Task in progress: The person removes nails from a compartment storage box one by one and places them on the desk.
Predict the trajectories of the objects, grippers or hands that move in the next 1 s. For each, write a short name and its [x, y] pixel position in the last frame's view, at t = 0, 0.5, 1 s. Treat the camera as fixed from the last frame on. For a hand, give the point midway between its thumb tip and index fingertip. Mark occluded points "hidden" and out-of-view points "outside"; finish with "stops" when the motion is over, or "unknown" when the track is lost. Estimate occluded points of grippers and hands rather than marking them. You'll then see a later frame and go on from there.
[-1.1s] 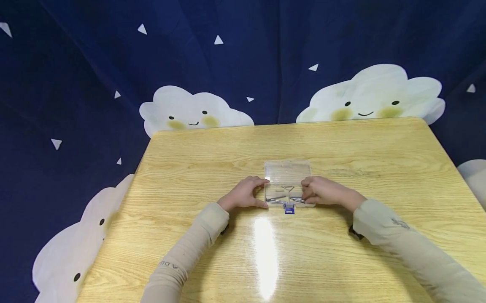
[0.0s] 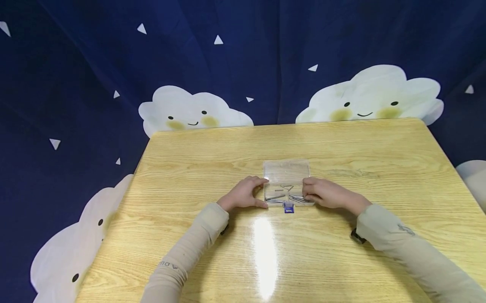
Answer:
metal nail: hidden [302, 194] [311, 192]
right hand: [307, 199] [312, 197] [322, 196]

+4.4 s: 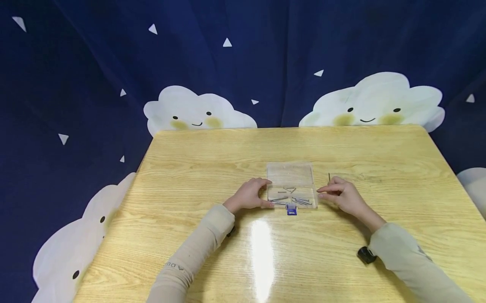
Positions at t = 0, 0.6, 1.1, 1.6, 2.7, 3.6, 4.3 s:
metal nail: hidden hidden hidden hidden hidden [300, 199] [309, 191]
right hand: [321, 194] [313, 202] [311, 205] [310, 203] [307, 205] [309, 203] [315, 197]

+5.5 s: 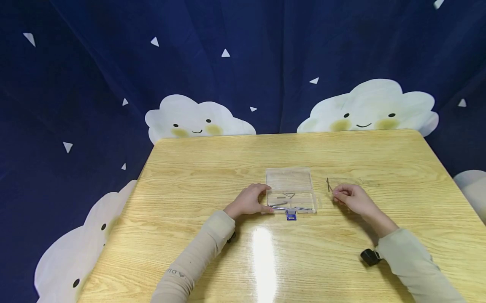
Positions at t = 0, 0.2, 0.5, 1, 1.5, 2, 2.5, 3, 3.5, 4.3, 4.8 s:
right hand: [335, 193] [337, 191] [339, 190] [339, 189] [339, 188] [333, 190] [321, 195] [311, 199] [304, 204] [304, 207] [300, 208]

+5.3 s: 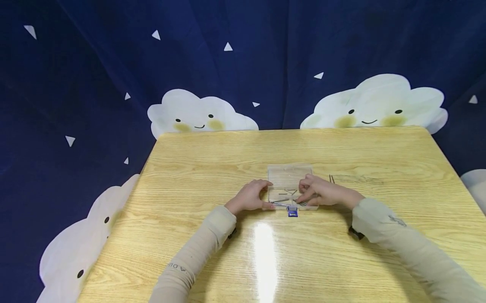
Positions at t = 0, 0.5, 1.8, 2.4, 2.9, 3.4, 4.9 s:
metal nail: hidden [292, 198] [304, 194] [310, 191] [323, 189] [333, 185] [341, 179]
right hand: [303, 205] [304, 198] [311, 190] [318, 187] [331, 184] [339, 180] [351, 175]

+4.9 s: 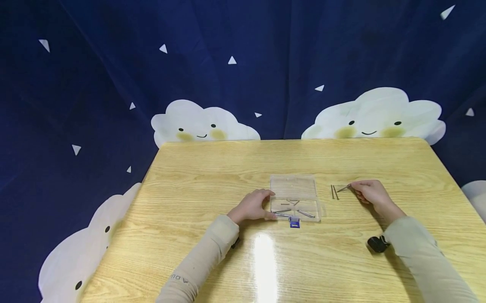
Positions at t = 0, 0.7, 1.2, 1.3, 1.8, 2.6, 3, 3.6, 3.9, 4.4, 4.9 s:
right hand: [353, 184] [352, 185] [342, 189] [341, 189] [333, 196] [321, 209] [316, 212] [313, 216] stops

